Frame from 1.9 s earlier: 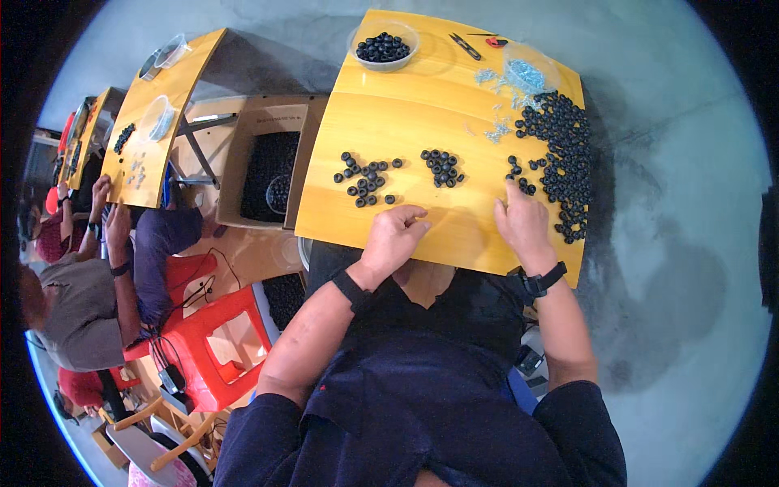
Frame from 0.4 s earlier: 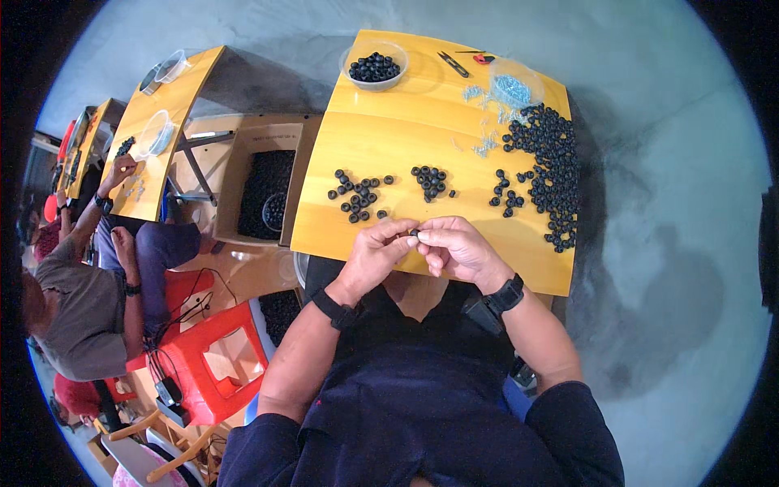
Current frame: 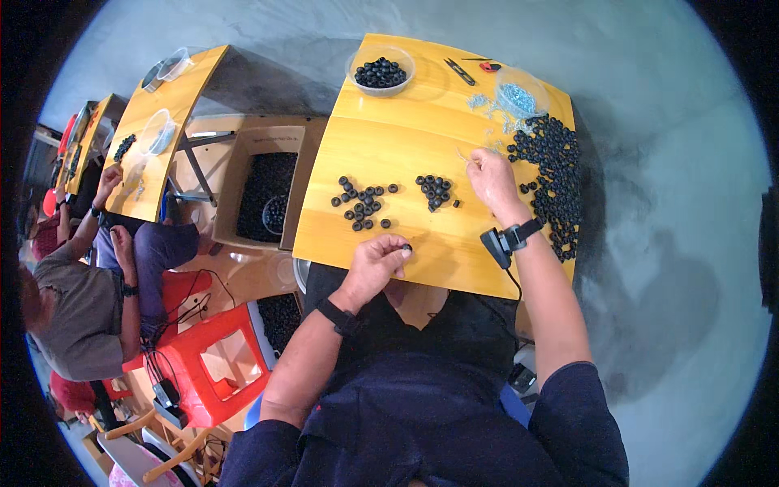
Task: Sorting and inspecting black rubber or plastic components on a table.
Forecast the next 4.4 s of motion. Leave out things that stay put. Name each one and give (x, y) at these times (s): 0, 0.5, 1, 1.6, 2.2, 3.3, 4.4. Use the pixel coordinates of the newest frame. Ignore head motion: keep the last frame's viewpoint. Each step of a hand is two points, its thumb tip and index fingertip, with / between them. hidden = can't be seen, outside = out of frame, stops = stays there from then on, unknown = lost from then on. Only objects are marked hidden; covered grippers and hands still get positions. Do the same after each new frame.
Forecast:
black round cap: (407, 248) (400, 245) (412, 249) (417, 261) (419, 267) (411, 255) (411, 260)
small black plug: (456, 203) (456, 203) (456, 203) (456, 203) (456, 203) (456, 212) (416, 261)
left hand: (406, 251)/(407, 247) (401, 249)/(403, 244) (411, 256)/(416, 248) (416, 265)/(423, 256) (420, 272)/(426, 268) (410, 264)/(414, 253) (414, 268)/(417, 260)
right hand: (469, 162)/(473, 165) (469, 166)/(472, 169) (442, 236)/(438, 234) (431, 267)/(427, 260) (433, 278)/(430, 261) (461, 214)/(455, 212) (425, 258)/(417, 258)

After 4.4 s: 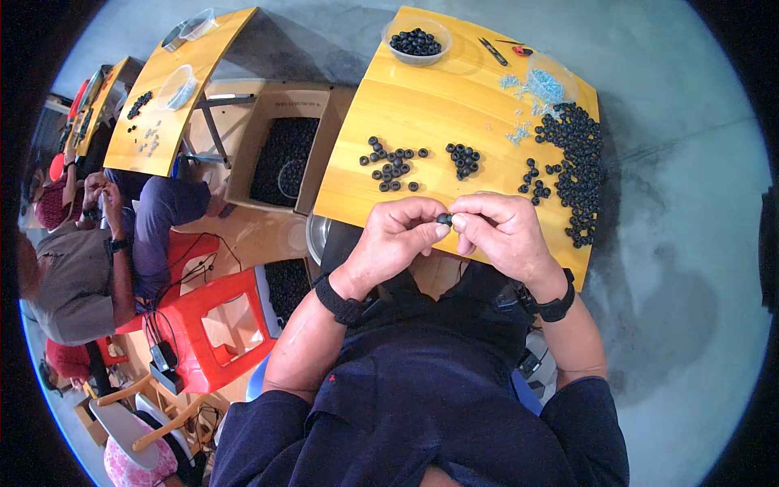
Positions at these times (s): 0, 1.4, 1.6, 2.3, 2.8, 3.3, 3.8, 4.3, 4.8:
black round cap: (443, 219) (444, 227) (447, 225) (455, 223) (457, 231) (454, 241) (506, 195) hidden hidden
left hand: (445, 229)/(448, 221) (447, 235)/(449, 230) (448, 234)/(450, 228) (462, 231)/(464, 226) (462, 243)/(467, 234) (460, 251)/(466, 242) (447, 229)/(445, 213) (436, 221)/(431, 211) (433, 218)/(432, 210)
right hand: (460, 217)/(451, 217) (457, 222)/(447, 222) (462, 218)/(450, 219) (464, 210)/(453, 220) (466, 221)/(462, 253) (457, 232)/(453, 261) (501, 201)/(510, 200) (488, 183)/(490, 174) (477, 177)/(480, 169)

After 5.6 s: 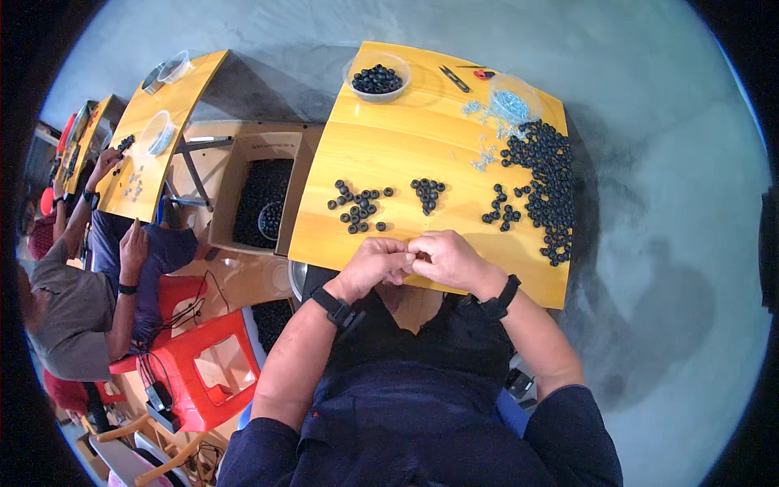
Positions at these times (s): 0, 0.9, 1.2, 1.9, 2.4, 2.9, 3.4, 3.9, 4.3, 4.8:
black round cap: hidden (399, 243) (406, 245) (416, 261) (412, 270) (409, 262) stops
small black plug: (426, 212) (426, 212) (426, 212) (426, 212) (426, 212) (426, 212) (433, 215) (425, 249) (415, 259) (416, 262)
left hand: (412, 253)/(414, 257) (401, 247)/(406, 247) (406, 252)/(411, 247) (419, 269)/(425, 257) (419, 276)/(427, 271) (407, 269)/(415, 258) (409, 266)/(417, 252) (411, 266)/(418, 251) (414, 269)/(420, 256) (415, 271)/(420, 258)
right hand: (413, 260)/(418, 254) (451, 164)/(451, 165) (444, 220)/(437, 218) (430, 261)/(427, 257) (428, 284)/(421, 266) (432, 220)/(436, 217) (436, 220)/(436, 217) (436, 245)/(429, 245) (426, 256)/(421, 258) (425, 257)/(419, 259)

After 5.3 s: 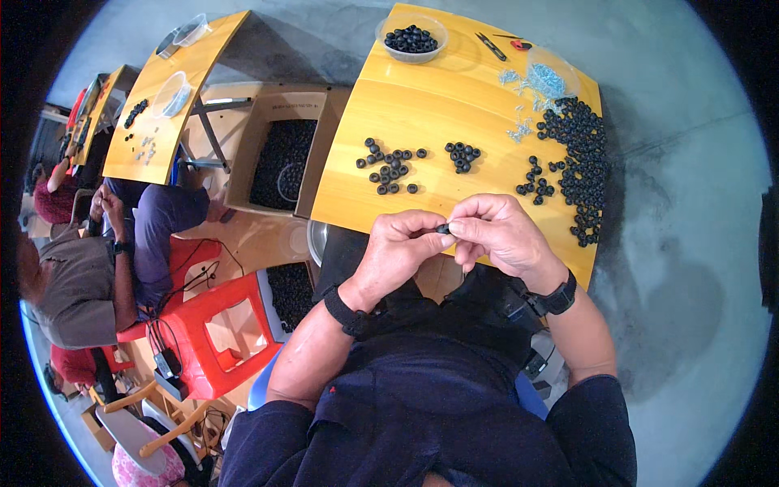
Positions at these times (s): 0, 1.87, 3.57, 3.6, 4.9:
black round cap: (443, 228) (493, 203) hidden hidden hidden
left hand: (448, 238)/(451, 231) (453, 240)/(454, 214) (443, 232)/(442, 237) (443, 233)/(441, 238) (433, 224)/(433, 221)
right hand: (457, 222)/(450, 227) (486, 209)/(493, 210) (446, 238)/(447, 233) (446, 239)/(447, 234) (517, 112)/(519, 115)

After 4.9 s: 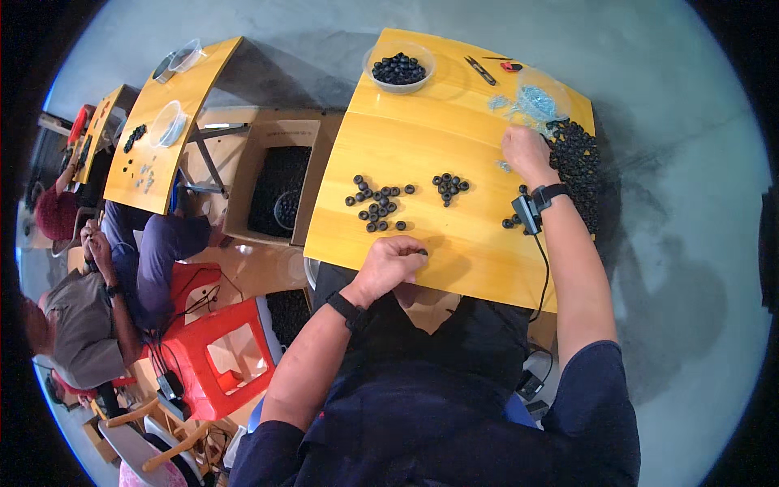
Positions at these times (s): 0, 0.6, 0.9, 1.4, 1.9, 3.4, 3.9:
black round cap: (422, 252) (427, 248) (430, 254) (432, 258) (431, 282) (425, 250) (428, 255)
small black plug: (446, 203) (446, 203) (446, 203) (446, 203) (446, 203) (437, 245) (440, 250)
left hand: (423, 257)/(425, 254) (424, 254)/(432, 245) (426, 259)/(437, 248) (428, 264)/(439, 252) (427, 279)/(438, 275) (423, 257)/(433, 246) (425, 259)/(435, 252)
right hand: (509, 138)/(511, 141) (447, 242)/(443, 240) (448, 255)/(445, 253) (441, 267)/(439, 258) (439, 289)/(434, 275) (445, 247)/(440, 241) (447, 252)/(438, 244)

